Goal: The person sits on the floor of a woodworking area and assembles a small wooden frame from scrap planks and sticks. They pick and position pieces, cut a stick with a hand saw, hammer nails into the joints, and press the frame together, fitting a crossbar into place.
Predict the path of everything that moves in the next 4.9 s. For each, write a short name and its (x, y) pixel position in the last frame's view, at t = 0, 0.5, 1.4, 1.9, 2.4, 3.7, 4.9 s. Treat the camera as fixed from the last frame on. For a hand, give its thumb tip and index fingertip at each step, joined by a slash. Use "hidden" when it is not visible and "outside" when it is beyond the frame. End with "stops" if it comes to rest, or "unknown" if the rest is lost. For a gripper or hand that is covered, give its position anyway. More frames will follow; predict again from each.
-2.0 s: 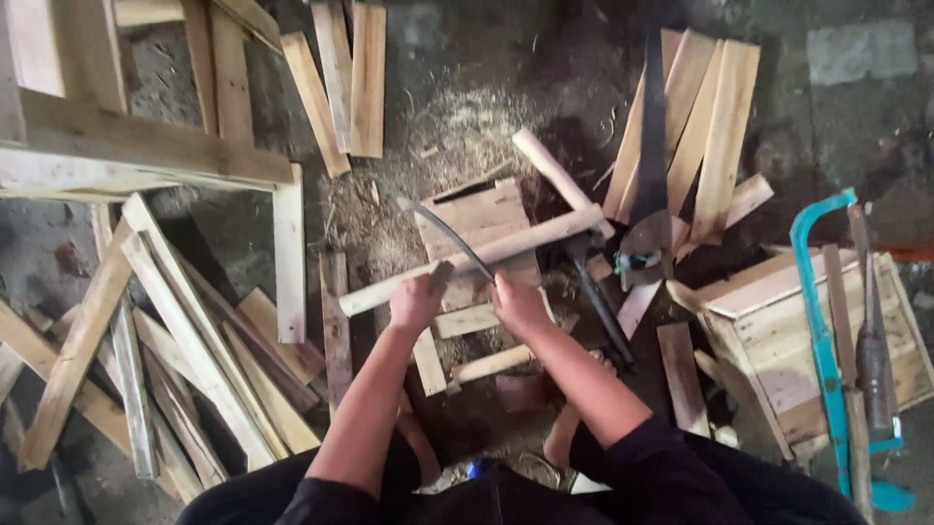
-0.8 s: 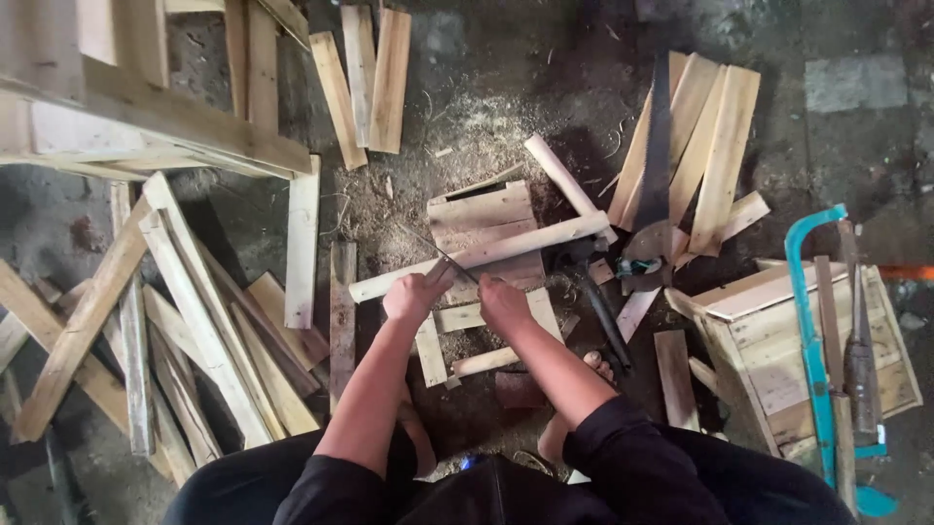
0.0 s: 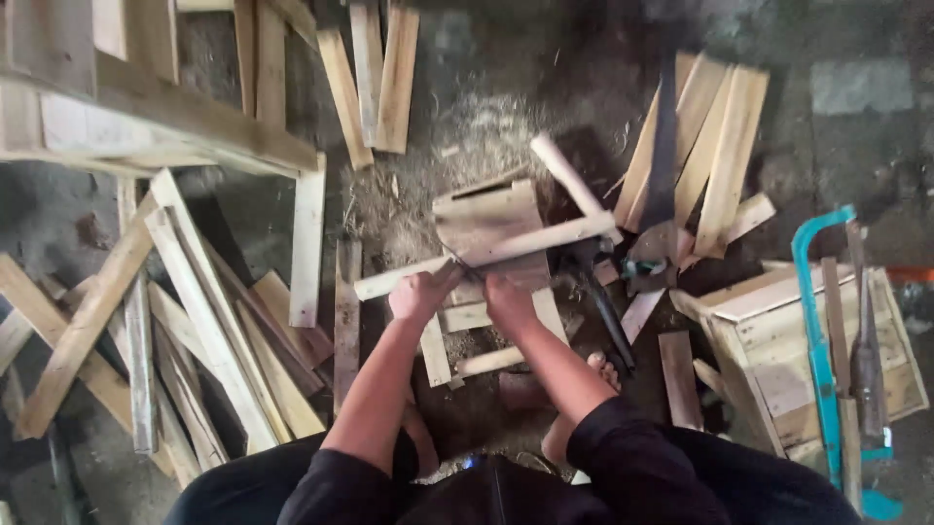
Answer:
dark hooked machete: (464, 267) (587, 255) (619, 275) (643, 285) stops
short wooden slat: (447, 273) (407, 297) (384, 354) (395, 360) (404, 347) (405, 384) (405, 384)
small U-shaped wooden frame: (476, 315) (476, 315) (476, 315) (490, 309) (503, 294) (444, 460) (455, 396)
left hand: (465, 277)/(435, 293) (424, 281)/(411, 251) (380, 282)/(381, 293) (377, 312)/(375, 308) (381, 313)/(373, 306) (329, 362)/(279, 317) (335, 389)/(332, 360)
right hand: (493, 292)/(492, 288) (566, 266)/(579, 271) (580, 313)/(602, 297) (553, 317)/(574, 310) (585, 308)/(590, 300) (547, 425)/(569, 437) (606, 323)/(601, 295)

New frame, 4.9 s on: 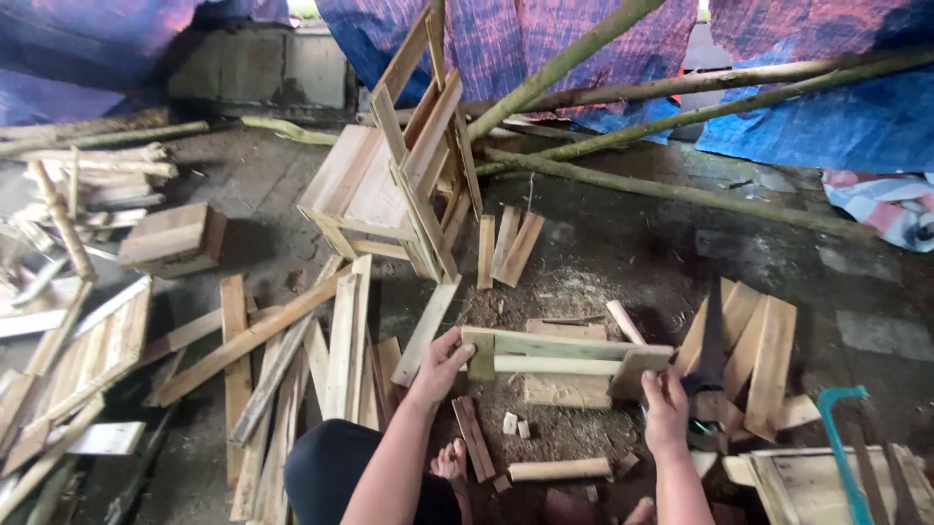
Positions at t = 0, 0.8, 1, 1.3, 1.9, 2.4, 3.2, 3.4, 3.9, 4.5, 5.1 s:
small U-shaped wooden frame: (562, 349) (557, 341) (559, 343) (551, 347) (616, 300) (539, 356) (540, 374) (559, 367) (566, 429) (552, 458) (557, 455)
large rectangular wooden frame: (441, 182) (441, 182) (441, 182) (441, 182) (441, 182) (441, 182) (441, 182) (441, 182) (441, 182) (454, 171) (485, 157)
left hand: (475, 354)/(481, 336) (468, 353)/(475, 338) (477, 366)/(477, 335) (486, 376)/(489, 363) (379, 347)/(376, 344) (460, 339)/(465, 338) (477, 362)/(477, 368) (457, 322)/(466, 337) (403, 198)/(391, 195) (412, 177)/(404, 183) (453, 140)/(433, 142)
right hand: (648, 378)/(645, 366) (641, 362)/(644, 344) (641, 363)/(648, 344) (625, 359)/(639, 349) (658, 365)/(673, 366) (598, 374)/(607, 371) (613, 390)/(628, 384) (636, 392)/(644, 384) (652, 426)/(647, 427) (608, 434)/(608, 448) (599, 420)/(613, 432)

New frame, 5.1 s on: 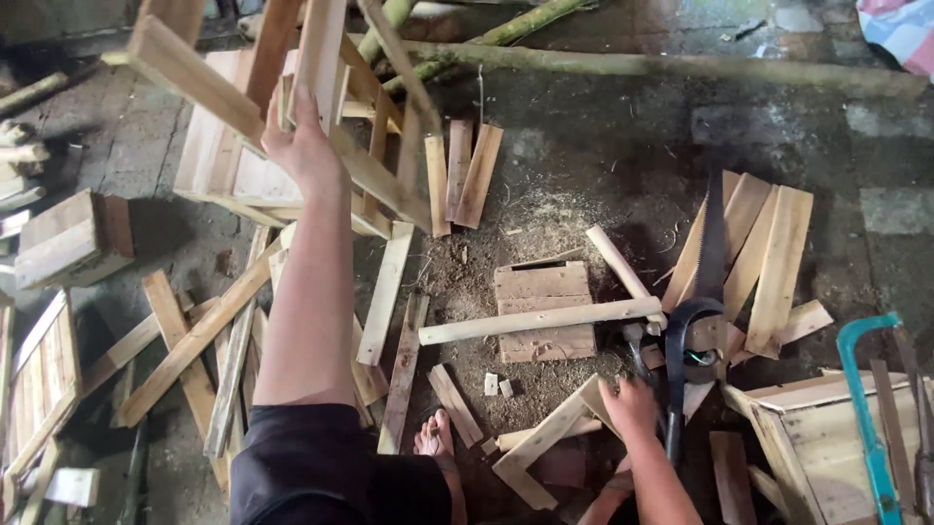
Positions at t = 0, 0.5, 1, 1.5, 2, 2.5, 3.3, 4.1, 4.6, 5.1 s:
long round wooden stick: (540, 321) (540, 321) (540, 321) (540, 321) hidden hidden hidden (572, 306) (696, 308) (696, 356)
small U-shaped wooden frame: (552, 429) (533, 446) stops
large rectangular wooden frame: (358, 109) (441, 186) (678, 136) (651, 170) (603, 191) (577, 231) (531, 206) (494, 177) (543, 273) (546, 303)
left hand: (304, 88)/(284, 92) (289, 132)/(306, 114) (290, 316)/(281, 239) (379, 322)/(405, 325) (405, 329)/(413, 328) (432, 336)/(440, 331) (418, 322)/(427, 325) (388, 281)/(393, 301) (437, 346)/(438, 352) (447, 370)/(446, 371)
right hand: (597, 380)/(614, 385) (500, 311)/(529, 258) (632, 410)/(664, 390) (694, 435)/(715, 384) (693, 390)/(701, 367) (664, 366)/(678, 350) (652, 325)/(648, 307) (605, 318)/(604, 332) (674, 330)/(675, 327) (633, 337)/(651, 318)

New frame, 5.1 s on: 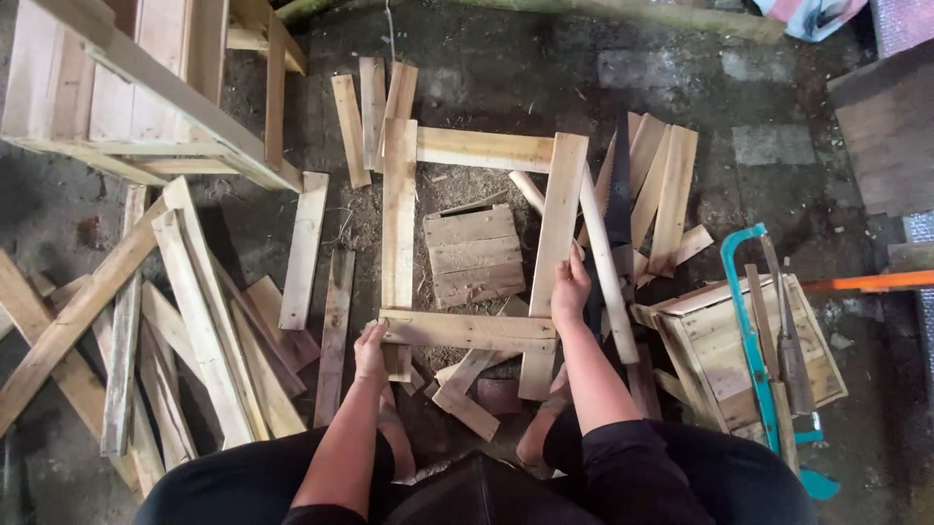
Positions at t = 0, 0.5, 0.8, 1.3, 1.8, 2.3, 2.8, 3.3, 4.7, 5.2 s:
large rectangular wooden frame: (479, 244) (478, 221) (440, 293) (387, 394) (373, 363) (355, 371) (360, 361) (391, 353) (464, 275) (476, 285)
left hand: (390, 320)/(389, 322) (379, 315)/(378, 299) (346, 291)/(325, 273) (292, 334)/(229, 271) (293, 284)/(233, 250) (270, 267)/(226, 240) (301, 256)/(250, 221) (389, 259)/(351, 219) (293, 262)/(288, 261) (329, 283)/(325, 276)
right hand: (558, 264)/(572, 245) (573, 277)/(595, 258) (549, 332)/(564, 313) (475, 427)/(474, 422) (456, 414)/(441, 393) (427, 510)/(417, 452) (434, 481)/(431, 482) (422, 384)/(417, 375) (526, 231)/(566, 191) (536, 253)/(578, 230)

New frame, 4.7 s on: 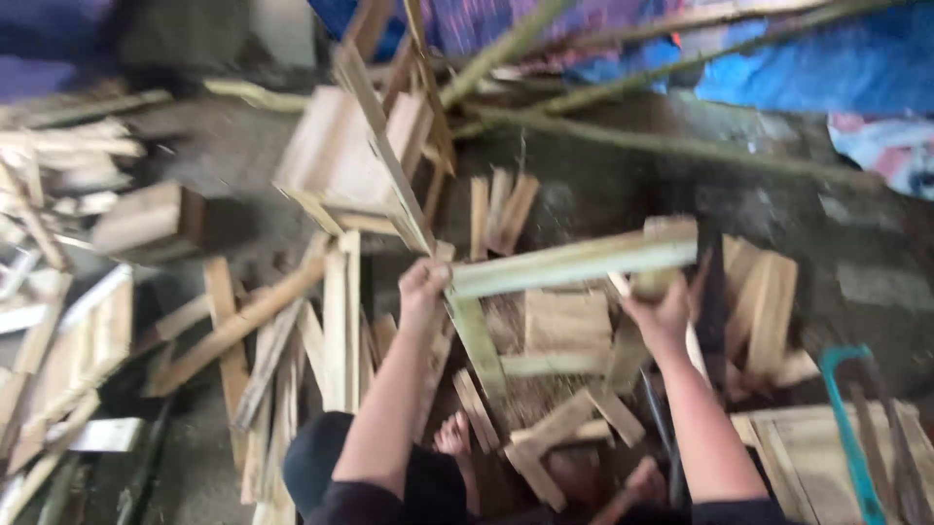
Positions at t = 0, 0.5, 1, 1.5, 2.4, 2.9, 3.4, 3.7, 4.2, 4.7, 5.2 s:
large rectangular wooden frame: (562, 309) (568, 322) (564, 327) (557, 329) (544, 336) (571, 345) (566, 320) (572, 323) (556, 306) (536, 346) (533, 373)
left hand: (447, 267)/(444, 266) (462, 292)/(460, 286) (452, 297)/(452, 295) (438, 282)/(446, 282) (433, 282)/(451, 277) (460, 302)/(472, 311) (465, 309)/(472, 313) (461, 298)/(464, 310) (450, 285)/(457, 279) (442, 259)/(446, 271) (450, 301)/(450, 307)
right hand: (615, 290)/(653, 267) (621, 311)/(660, 302) (657, 309)/(698, 280) (692, 279)/(700, 276) (679, 297)/(701, 268) (539, 324)/(535, 325) (470, 322)/(476, 337) (572, 395)/(570, 357) (824, 416)/(822, 414) (619, 364)/(623, 365) (653, 404)/(670, 403)

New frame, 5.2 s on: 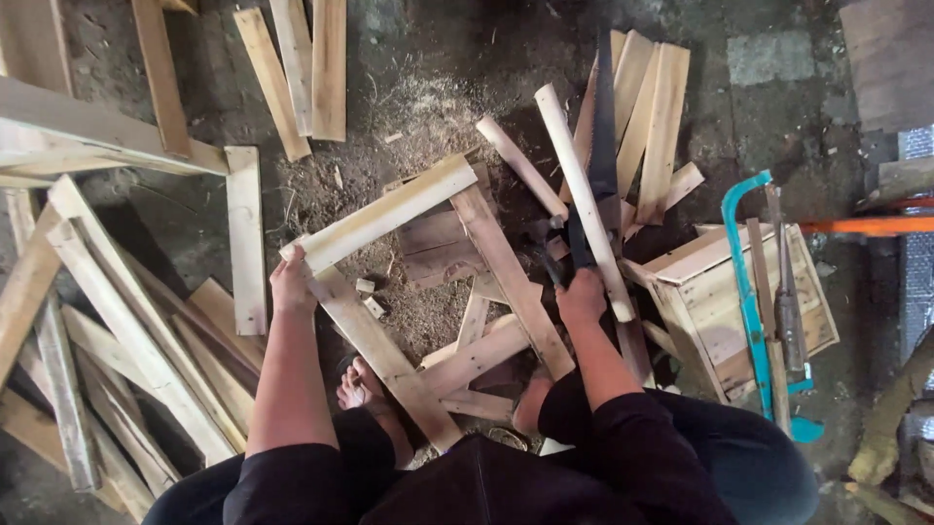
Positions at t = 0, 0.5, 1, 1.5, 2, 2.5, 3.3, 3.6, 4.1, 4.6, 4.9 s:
large rectangular wooden frame: (430, 292) (432, 291) (434, 288) (438, 301) (409, 326) (431, 316) (435, 321) (416, 325) (404, 323) (429, 319) (410, 331)
claw hammer: (552, 267) (566, 256) (571, 256) (459, 257) (347, 258) (339, 288) (290, 283) (287, 274) (286, 233) (315, 267) (352, 254)
left hand: (294, 245)/(299, 249) (300, 254)/(306, 259) (300, 249)/(305, 254) (316, 255)/(323, 255) (298, 275)/(318, 268) (338, 273)/(347, 264) (364, 279)/(361, 275) (350, 279)/(346, 276) (346, 273)/(342, 271) (363, 271)/(361, 265) (325, 263)/(320, 249)
right hand: (563, 287)/(578, 279) (558, 274)/(565, 265) (560, 271)/(572, 269) (418, 269)/(420, 237) (342, 294)/(324, 266) (323, 316)/(314, 313) (229, 315)/(256, 315) (218, 287)/(245, 297) (223, 234)/(239, 248) (266, 270)/(286, 282) (316, 247)/(330, 263)

